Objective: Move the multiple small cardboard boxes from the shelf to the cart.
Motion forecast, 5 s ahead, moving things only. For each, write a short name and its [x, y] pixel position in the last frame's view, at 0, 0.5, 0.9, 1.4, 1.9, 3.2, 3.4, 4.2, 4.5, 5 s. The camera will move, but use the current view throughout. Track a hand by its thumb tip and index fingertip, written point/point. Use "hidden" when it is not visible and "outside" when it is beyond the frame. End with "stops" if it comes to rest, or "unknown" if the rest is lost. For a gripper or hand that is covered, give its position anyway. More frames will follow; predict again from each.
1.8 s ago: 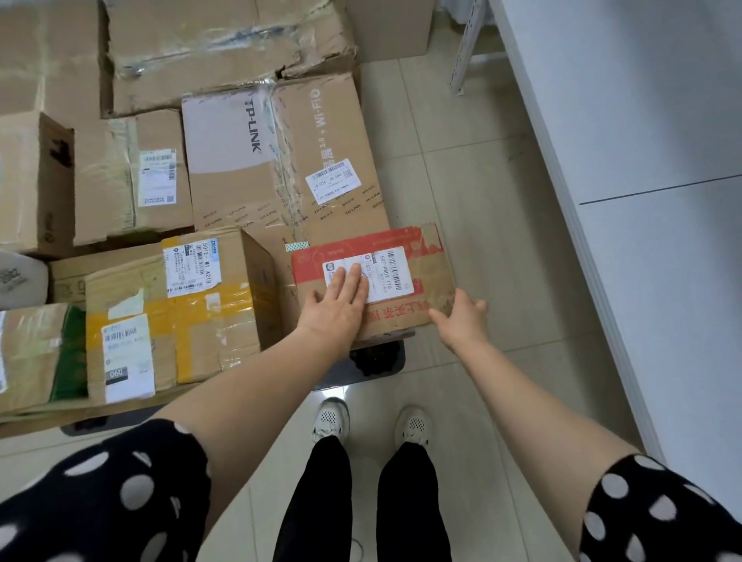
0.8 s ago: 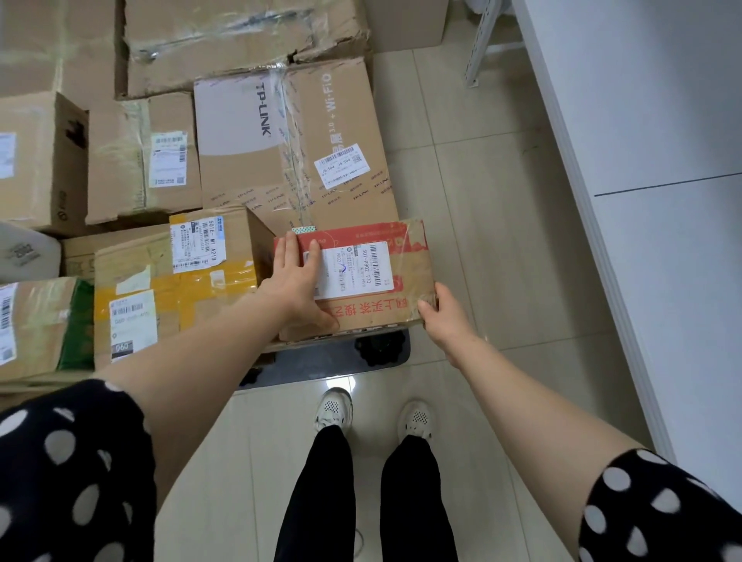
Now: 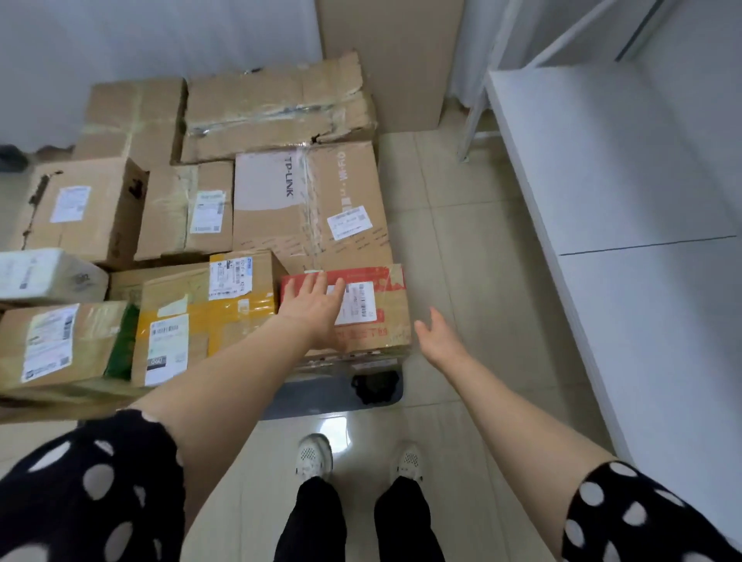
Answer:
left hand: [349, 342]/[342, 271] [585, 478]/[659, 366] unknown
right hand: [417, 319]/[433, 307] [693, 514]/outside unknown

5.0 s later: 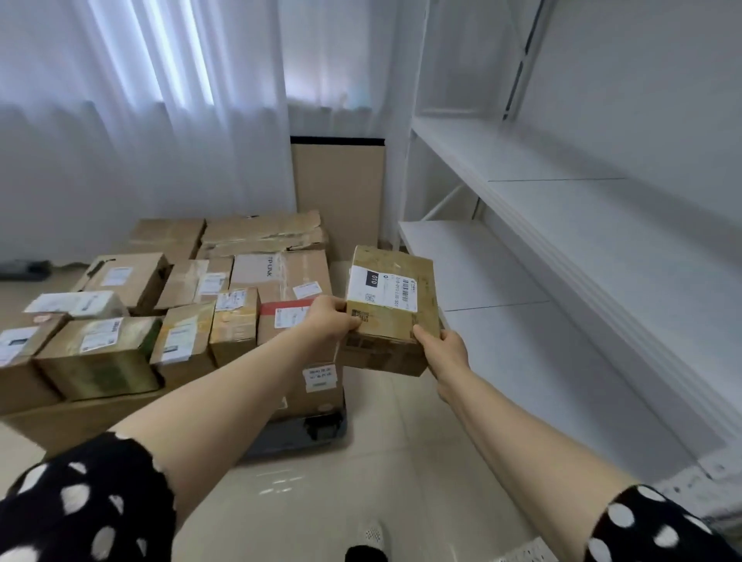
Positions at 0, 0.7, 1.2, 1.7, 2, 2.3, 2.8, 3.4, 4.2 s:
yellowish taped box with 010 label: [390, 307] [316, 227] [304, 236] [301, 279] [303, 286] [304, 287] [304, 284] [308, 253] hidden
left hand: [360, 318]/[359, 310] [311, 254]/[297, 247] [284, 234]/[265, 230] [282, 278]/[276, 287] [283, 286]/[279, 291] [284, 288]/[283, 293] [287, 286]/[279, 291] [350, 227]/[359, 214] [707, 413]/outside
right hand: [414, 324]/[423, 328] [339, 246]/[350, 244] [328, 247]/[333, 239] [320, 272]/[320, 269] [322, 279]/[328, 276] [325, 279]/[329, 277] [325, 276]/[334, 270] [371, 230]/[388, 231] outside

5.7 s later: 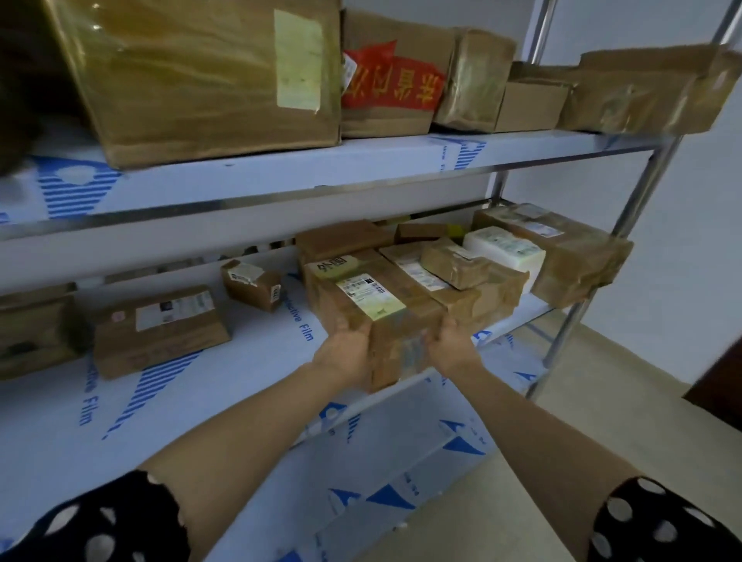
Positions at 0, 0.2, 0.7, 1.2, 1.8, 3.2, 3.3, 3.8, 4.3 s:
long WETCODE box with yellow-white labels: [373, 311] [393, 307] [402, 334] [370, 342] [429, 417] hidden hidden hidden hidden
left hand: [372, 358]/[367, 318] [381, 324]/[357, 320] [339, 362]/[317, 365] [324, 337]/[305, 352] [345, 413]/[331, 424] unknown
right hand: [428, 331]/[440, 327] [432, 319]/[442, 321] [416, 342]/[421, 353] [382, 328]/[386, 340] [405, 403]/[398, 393] unknown

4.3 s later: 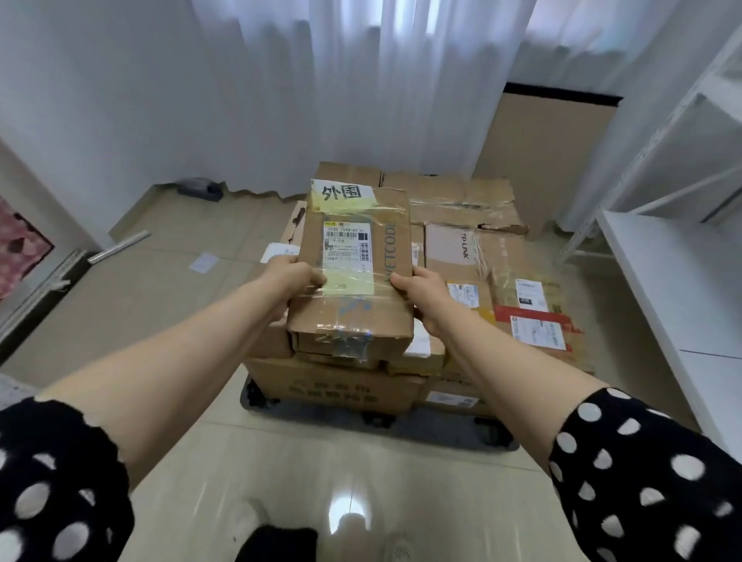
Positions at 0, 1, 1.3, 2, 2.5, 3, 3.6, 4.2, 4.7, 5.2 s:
long WETCODE box with yellow-white labels: [352, 269] [271, 128] [285, 136] [288, 181] [289, 187] [289, 189] [276, 162] [282, 198] hidden hidden
left hand: [324, 285]/[321, 271] [267, 177]/[272, 165] [281, 187]/[289, 174] [282, 221]/[286, 215] [281, 226]/[283, 222] [281, 229]/[282, 226] [299, 204]/[306, 182] [445, 323]/[478, 298] outside unknown
right hand: [391, 277]/[390, 268] [312, 177]/[325, 167] [320, 188]/[330, 189] [317, 224]/[321, 227] [315, 229]/[319, 231] [315, 229]/[320, 231] [330, 208]/[352, 217] [488, 367]/[529, 386] outside unknown

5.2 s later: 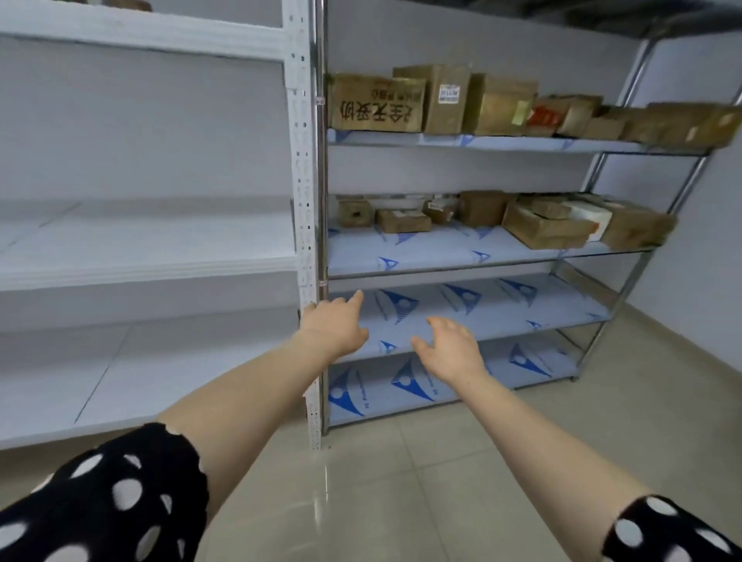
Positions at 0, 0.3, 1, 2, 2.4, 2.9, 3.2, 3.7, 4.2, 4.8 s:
flat brown box with white label: [403, 220] [403, 220] [403, 220] [404, 219] [404, 224] [406, 238] [407, 238] [405, 240] [404, 240] [407, 250]
small brown box with 1205 sticker: [438, 211] [438, 211] [438, 211] [438, 211] [438, 211] [438, 211] [437, 207] [436, 208] [431, 194] [425, 221]
left hand: [364, 325]/[359, 284] [413, 287]/[409, 257] [423, 244]/[415, 228] [406, 218]/[394, 216] [403, 216]/[394, 217] [421, 223]/[405, 218] [422, 235]/[416, 226] [421, 233]/[415, 228] [424, 223]/[415, 226] [416, 211]/[411, 215]
right hand: [414, 336]/[430, 319] [447, 300]/[456, 288] [445, 244]/[448, 239] [429, 219]/[424, 215] [429, 219]/[425, 218] [438, 210]/[439, 215] [439, 213]/[434, 204] [442, 213]/[439, 207] [436, 192]/[432, 192] [423, 212]/[423, 207]

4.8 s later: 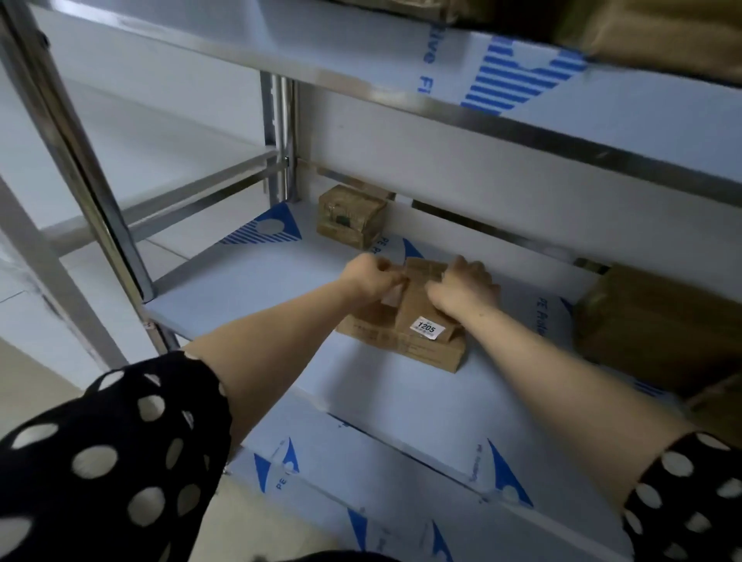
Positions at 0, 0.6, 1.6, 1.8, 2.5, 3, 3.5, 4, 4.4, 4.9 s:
small cube box wrapped in yellowish tape: [351, 217] [350, 215] [347, 218] [324, 224] [324, 245] [363, 262] [375, 265] [366, 254] [375, 277] [375, 275]
left hand: [404, 273]/[399, 276] [287, 225]/[287, 216] [271, 229]/[275, 217] [262, 224]/[266, 226] [287, 220]/[280, 221] [336, 244]/[330, 229] [365, 246]/[356, 233] [388, 245]/[337, 221] [386, 254]/[354, 233] [370, 256]/[372, 276]
right hand: [434, 280]/[456, 267] [344, 241]/[347, 219] [349, 212]/[347, 201] [329, 226]/[326, 213] [355, 244]/[343, 228] [373, 228]/[394, 235] [377, 200]/[403, 231] [368, 217]/[378, 224] [443, 233]/[455, 222] [443, 296]/[443, 308]

